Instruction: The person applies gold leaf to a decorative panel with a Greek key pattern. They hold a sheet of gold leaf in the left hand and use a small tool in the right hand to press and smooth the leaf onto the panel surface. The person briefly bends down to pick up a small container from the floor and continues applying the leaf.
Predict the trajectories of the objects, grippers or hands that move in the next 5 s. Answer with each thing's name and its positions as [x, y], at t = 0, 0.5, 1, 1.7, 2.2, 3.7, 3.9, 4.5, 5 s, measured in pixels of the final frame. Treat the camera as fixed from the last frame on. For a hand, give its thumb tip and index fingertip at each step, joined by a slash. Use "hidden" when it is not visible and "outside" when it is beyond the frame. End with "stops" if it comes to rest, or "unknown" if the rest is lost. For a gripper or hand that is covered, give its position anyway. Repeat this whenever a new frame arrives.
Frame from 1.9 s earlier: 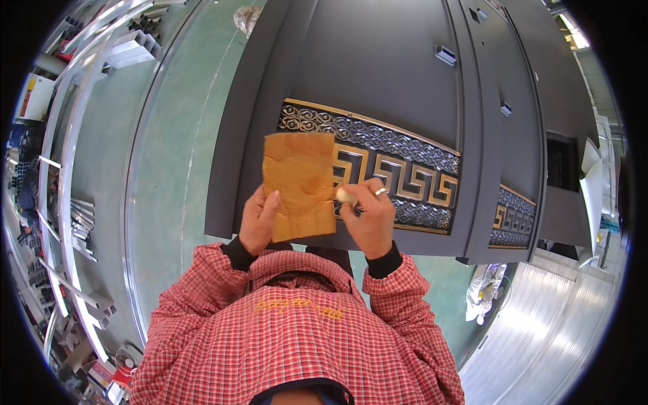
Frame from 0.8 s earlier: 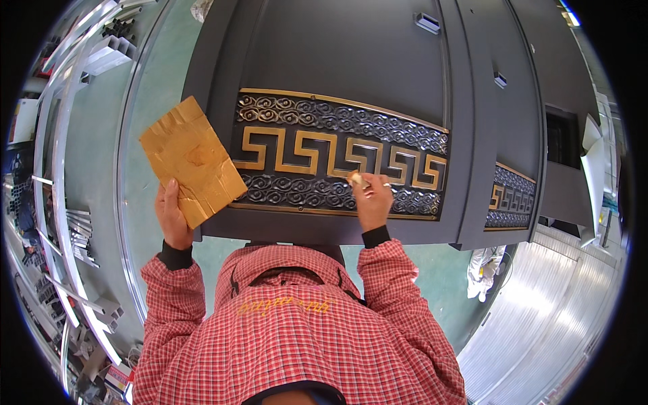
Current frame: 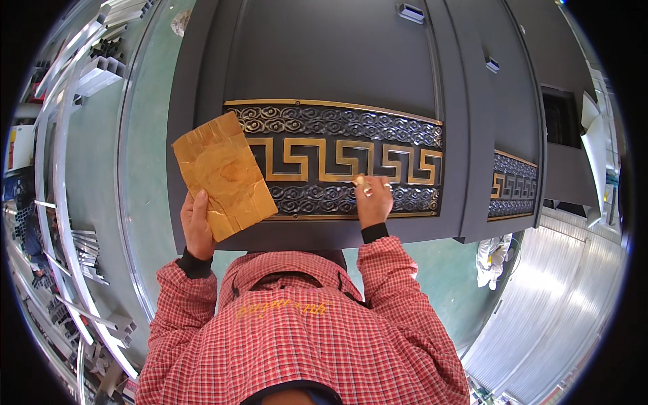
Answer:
gold-coated rectangular sheet: [224, 176] [247, 176] [272, 179] [287, 179] [277, 177] [286, 175] [295, 176] [278, 172] [276, 171]
small gold-tipped dabbing tool: [360, 182] [343, 180] [370, 176] [352, 187] [358, 188] [362, 163] [318, 173] [340, 157] [342, 171]
left hand: [200, 191]/[210, 177] [221, 187]/[233, 175] [247, 189]/[257, 177] [264, 188]/[273, 176] [253, 186]/[263, 174] [263, 184]/[272, 172] [272, 183]/[281, 172] [255, 181]/[263, 171] [253, 181]/[261, 169]
right hand: [356, 183]/[359, 178] [348, 185]/[350, 178] [368, 182]/[370, 172] [352, 190]/[353, 181] [358, 186]/[361, 180] [358, 168]/[361, 159] [326, 180]/[327, 170] [342, 159]/[343, 153] [344, 169]/[344, 164]

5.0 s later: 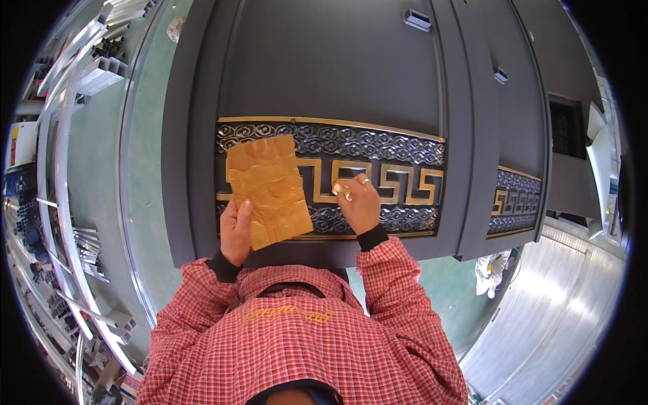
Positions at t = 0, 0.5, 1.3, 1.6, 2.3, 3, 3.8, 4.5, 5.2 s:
gold-coated rectangular sheet: [269, 191] [269, 190] [276, 190] [284, 192] stops
small gold-tipped dabbing tool: [338, 189] [342, 166] [353, 164] [357, 173] [376, 172] [367, 166] [374, 164] [367, 202] [367, 198]
left hand: [247, 202]/[255, 189] [246, 201]/[255, 188] [251, 201]/[261, 190] [260, 200]/[270, 188] stops
right hand: [340, 187]/[341, 182] [344, 173]/[345, 165] [358, 169]/[358, 162] [357, 180]/[359, 170] [373, 178]/[375, 168] [366, 169]/[367, 163] [376, 168]/[376, 162] [370, 204]/[368, 198] [370, 203]/[372, 196]

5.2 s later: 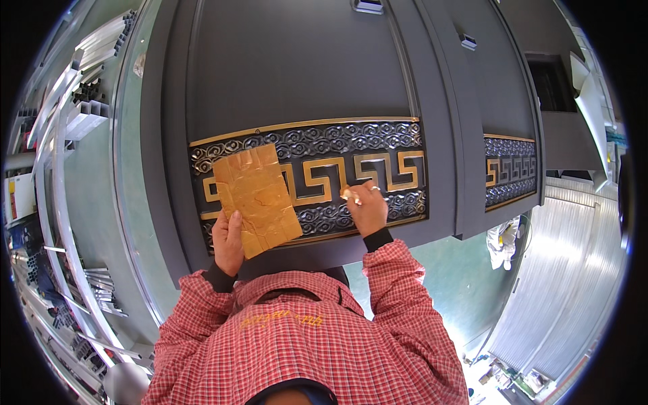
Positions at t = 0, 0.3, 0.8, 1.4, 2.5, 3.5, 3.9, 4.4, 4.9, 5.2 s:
gold-coated rectangular sheet: [257, 199] [256, 201] [252, 207] [316, 204] [286, 204] stops
small gold-tipped dabbing tool: [347, 193] [348, 194] [369, 187] [391, 176] [374, 175] [380, 189] [372, 176] [361, 167] [359, 155] [359, 172]
left hand: [235, 214]/[242, 201] [234, 214]/[239, 201] [231, 221]/[237, 206] [297, 220]/[299, 202] [266, 222]/[270, 206] stops
right hand: [352, 197]/[352, 190] [349, 199]/[349, 191] [370, 191]/[371, 184] [395, 185]/[395, 171] [375, 178]/[374, 171] [380, 192]/[380, 186] [375, 180]/[374, 173] [364, 172]/[362, 165] [361, 155]/[360, 151] [362, 175]/[359, 170]

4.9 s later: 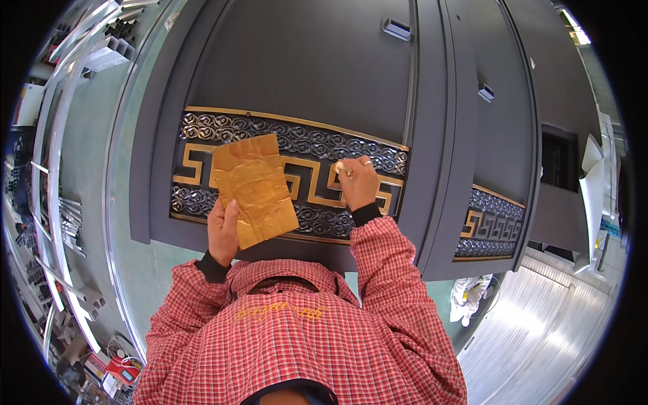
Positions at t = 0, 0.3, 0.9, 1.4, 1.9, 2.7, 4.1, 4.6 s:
gold-coated rectangular sheet: [255, 190] [255, 190] [255, 190] [277, 193] [291, 197] [268, 188] [280, 196] [271, 193]
small gold-tipped dabbing tool: [340, 167] [336, 184] [348, 189] [348, 187] [312, 205] [351, 186] [352, 182] [363, 174]
left hand: [233, 202]/[241, 188] [232, 202]/[240, 189] [234, 202]/[242, 188] [255, 201]/[263, 188] [269, 204]/[276, 191] [247, 198]/[255, 185] [259, 204]/[266, 194] [249, 202]/[258, 192]
right hand: [342, 168]/[343, 164] [338, 187]/[336, 181] [349, 190]/[350, 186] [349, 193]/[350, 183] [317, 209]/[314, 200] [350, 191]/[350, 185] [353, 186]/[354, 178] [362, 177]/[362, 172]

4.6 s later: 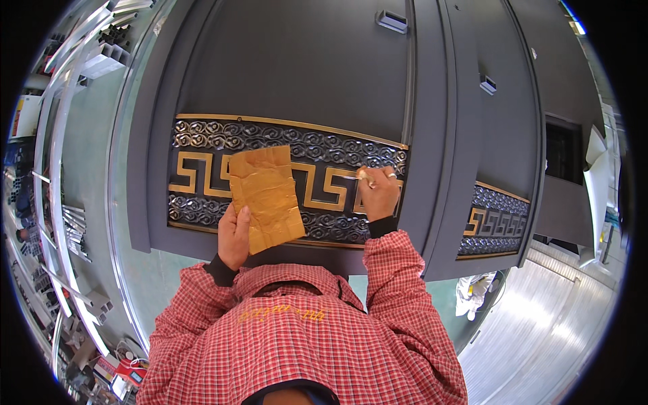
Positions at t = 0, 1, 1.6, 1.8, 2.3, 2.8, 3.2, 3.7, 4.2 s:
gold-coated rectangular sheet: [266, 198] [273, 197] [271, 197] [274, 197] [277, 197] [279, 198] [284, 200] [298, 202] [316, 211]
small gold-tipped dabbing tool: [361, 174] [350, 177] [361, 179] [368, 179] [363, 185] [362, 193] [357, 209] [369, 206] [324, 219]
left hand: [245, 208]/[253, 197] [250, 207]/[258, 195] [250, 206]/[259, 195] [251, 206]/[260, 194] [254, 206]/[262, 193] [256, 207]/[265, 195] [261, 208]/[269, 196] [275, 209]/[283, 201] [295, 217]/[300, 207]
right hand: [361, 178]/[361, 172] [355, 179]/[355, 174] [364, 181]/[364, 175] [371, 180]/[371, 176] [364, 190]/[364, 185] [362, 195]/[361, 191] [360, 212]/[357, 206] [369, 211]/[370, 202] [328, 226]/[327, 219]

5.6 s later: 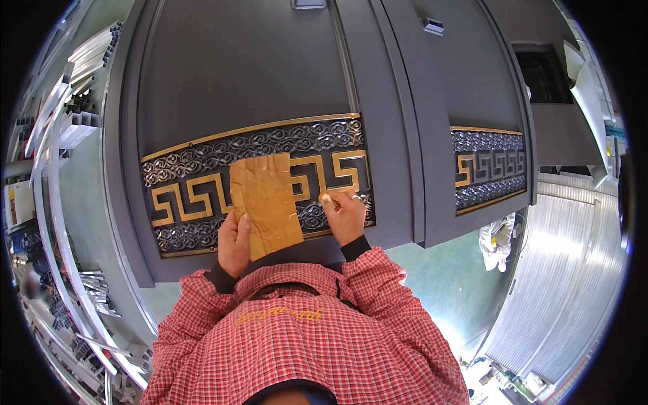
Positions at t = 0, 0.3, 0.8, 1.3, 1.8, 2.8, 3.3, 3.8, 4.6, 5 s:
gold-coated rectangular sheet: [265, 206] [261, 204] [234, 201] [295, 218] [457, 280] [482, 219] [473, 200] [470, 203] [477, 217] [477, 218]
small gold-tipped dabbing tool: [326, 199] [320, 202] [320, 169] [392, 227] hidden hidden hidden hidden hidden hidden
small round gold-stained container: hidden hidden hidden [468, 213] [468, 213] [468, 213] [468, 213] [470, 221] [485, 224] [486, 223]
left hand: [245, 215]/[252, 207] [239, 216]/[246, 204] [213, 215]/[220, 202] [269, 230]/[281, 216] [449, 280]/[449, 279] [484, 216]/[479, 215] [474, 198]/[472, 198] [470, 200]/[467, 200] [476, 215]/[473, 215] [477, 215]/[474, 215]
right hand: [326, 200]/[328, 198] [326, 199]/[328, 196] [320, 170]/[322, 165] [391, 233]/[395, 222] [464, 281]/[465, 273] [469, 239]/[474, 239] [453, 213]/[461, 213] [466, 221]/[474, 220] [483, 228]/[489, 223] [484, 227]/[490, 222]

